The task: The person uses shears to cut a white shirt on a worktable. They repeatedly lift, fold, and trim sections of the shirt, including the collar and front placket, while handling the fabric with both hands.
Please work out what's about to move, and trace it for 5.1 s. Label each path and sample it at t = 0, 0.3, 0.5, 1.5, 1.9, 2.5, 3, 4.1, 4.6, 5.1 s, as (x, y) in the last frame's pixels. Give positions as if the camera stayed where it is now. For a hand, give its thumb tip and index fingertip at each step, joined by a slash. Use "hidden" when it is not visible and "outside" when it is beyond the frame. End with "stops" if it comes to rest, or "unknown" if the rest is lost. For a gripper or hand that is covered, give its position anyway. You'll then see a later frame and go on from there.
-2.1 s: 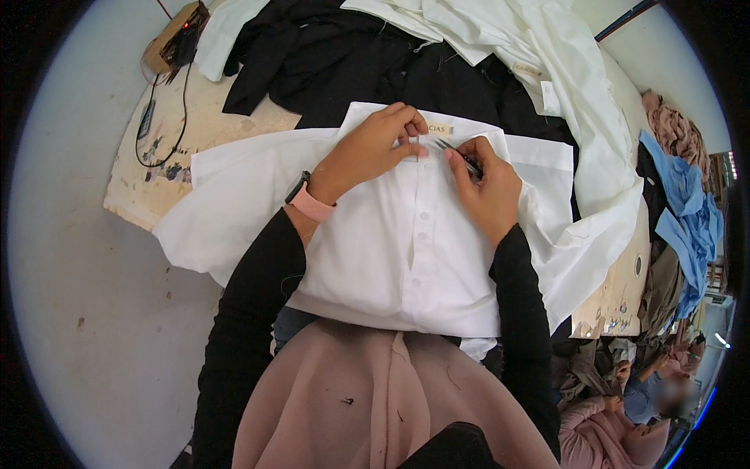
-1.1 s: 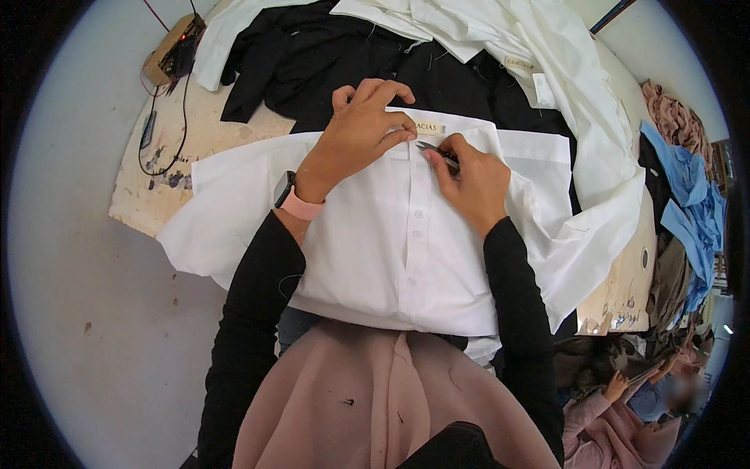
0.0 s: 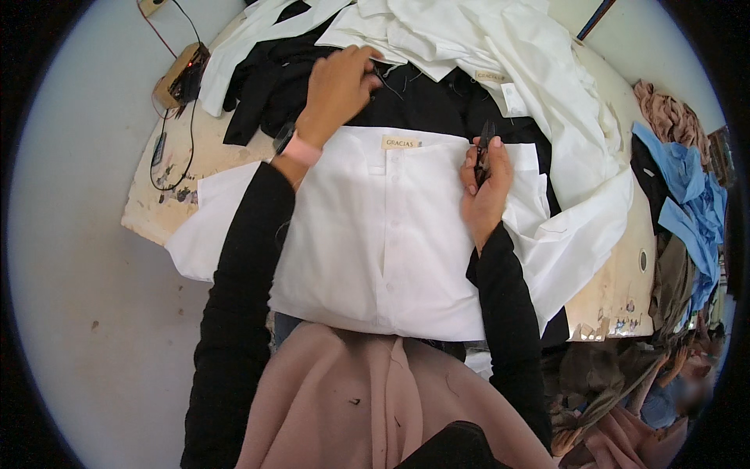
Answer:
white button shirt: (384, 232) (381, 232) (380, 232) (382, 256) (383, 259) (381, 255) (381, 252) (399, 271) (398, 263) (393, 268)
small black thread shears: (483, 150) (450, 159) (435, 164) (457, 205) (458, 206) (456, 198) (517, 167) (472, 242) (470, 231) (463, 220)
left hand: (385, 82)/(381, 68) (398, 172)/(398, 143) (398, 165)/(393, 126) (401, 216)/(418, 169) (405, 224)/(429, 180) (405, 213)/(385, 148) (404, 213)/(373, 148) (409, 243)/(419, 237) (412, 229)/(421, 208) (426, 232)/(430, 212)
right hand: (499, 137)/(476, 143) (441, 151)/(441, 149) (424, 169)/(432, 157) (437, 202)/(458, 205) (436, 199)/(455, 205) (430, 202)/(450, 178) (487, 157)/(482, 156) (453, 244)/(468, 230) (451, 237)/(468, 219) (449, 219)/(456, 203)

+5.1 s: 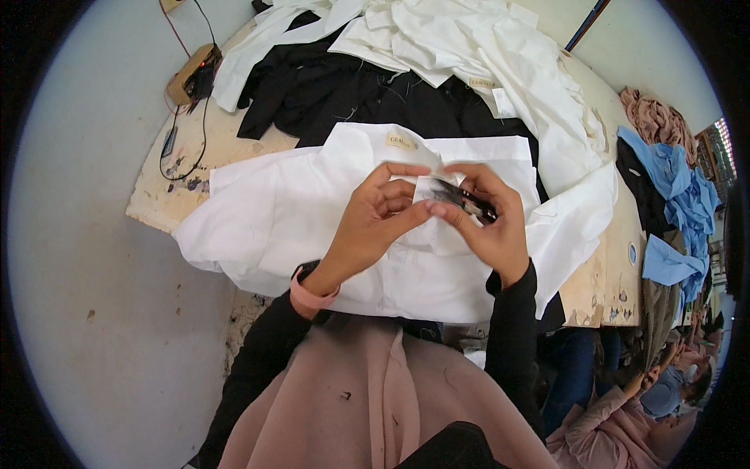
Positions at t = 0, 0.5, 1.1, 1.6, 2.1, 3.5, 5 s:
white button shirt: (401, 244) (391, 228) (362, 232) (364, 231) (363, 231) (343, 227) (340, 248)
small black thread shears: (463, 199) (466, 173) (414, 231) (429, 189) (447, 170) (361, 251) (346, 217)
left hand: (431, 209)/(433, 194) (374, 157)/(377, 141) (332, 172)/(326, 157) (336, 164)/(326, 160) (334, 164)/(327, 158) (310, 226)/(308, 190) (329, 248)/(331, 195)
right hand: (450, 199)/(456, 184) (470, 179)/(475, 155) (390, 228)/(399, 226) (388, 179)/(394, 172) (421, 170)/(421, 169) (343, 258)/(343, 232) (353, 224)/(343, 205)

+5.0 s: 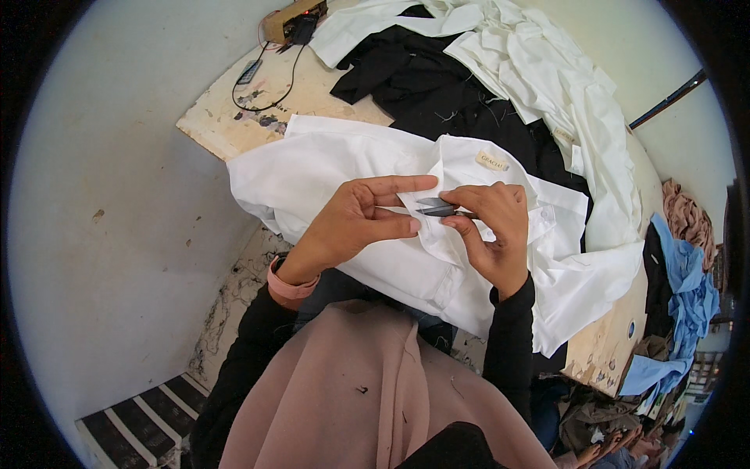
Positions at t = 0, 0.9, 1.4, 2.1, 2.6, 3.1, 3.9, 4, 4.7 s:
small black thread shears: (443, 209) (446, 215) (448, 284) hidden hidden (427, 278) (458, 290) (458, 290) (455, 308)
left hand: (415, 232)/(427, 183) (410, 226)/(417, 169) (347, 179)/(355, 153) (356, 216)/(352, 209) (425, 272)/(420, 259) (405, 250)/(403, 254) (418, 295)/(425, 293) (418, 293)/(424, 291) (419, 283)/(419, 280)
right hand: (445, 218)/(446, 197) (449, 223)/(454, 207) (427, 295)/(446, 272) (428, 300)/(422, 291) (425, 300)/(423, 296) (421, 278)/(436, 283) (460, 290)/(454, 296) (460, 290)/(454, 296) (442, 305)/(456, 311)

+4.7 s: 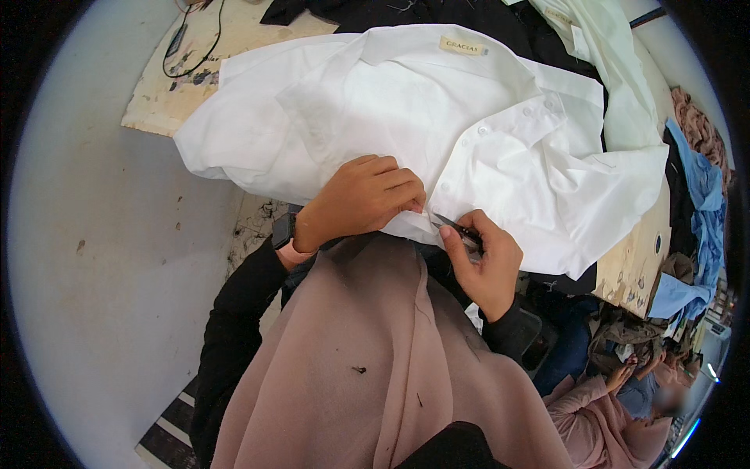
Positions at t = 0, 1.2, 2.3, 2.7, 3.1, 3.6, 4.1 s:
white button shirt: (416, 141) (419, 141) (423, 142) (424, 143) (425, 141) (428, 156) (425, 144)
small black thread shears: (459, 230) (476, 226) (468, 245) (447, 237) (449, 235) (509, 156) (505, 70)
left hand: (411, 206)/(409, 202) (401, 196)/(395, 193) (415, 223)/(420, 219) (412, 214)/(414, 204) (380, 198)/(382, 195) (405, 126)/(405, 112) (445, 45)/(436, 43)
right hand: (443, 229)/(461, 232) (455, 225)/(473, 223) (451, 243)/(467, 238) (435, 234)/(458, 242) (437, 232)/(463, 237) (503, 147)/(502, 123) (483, 64)/(481, 70)

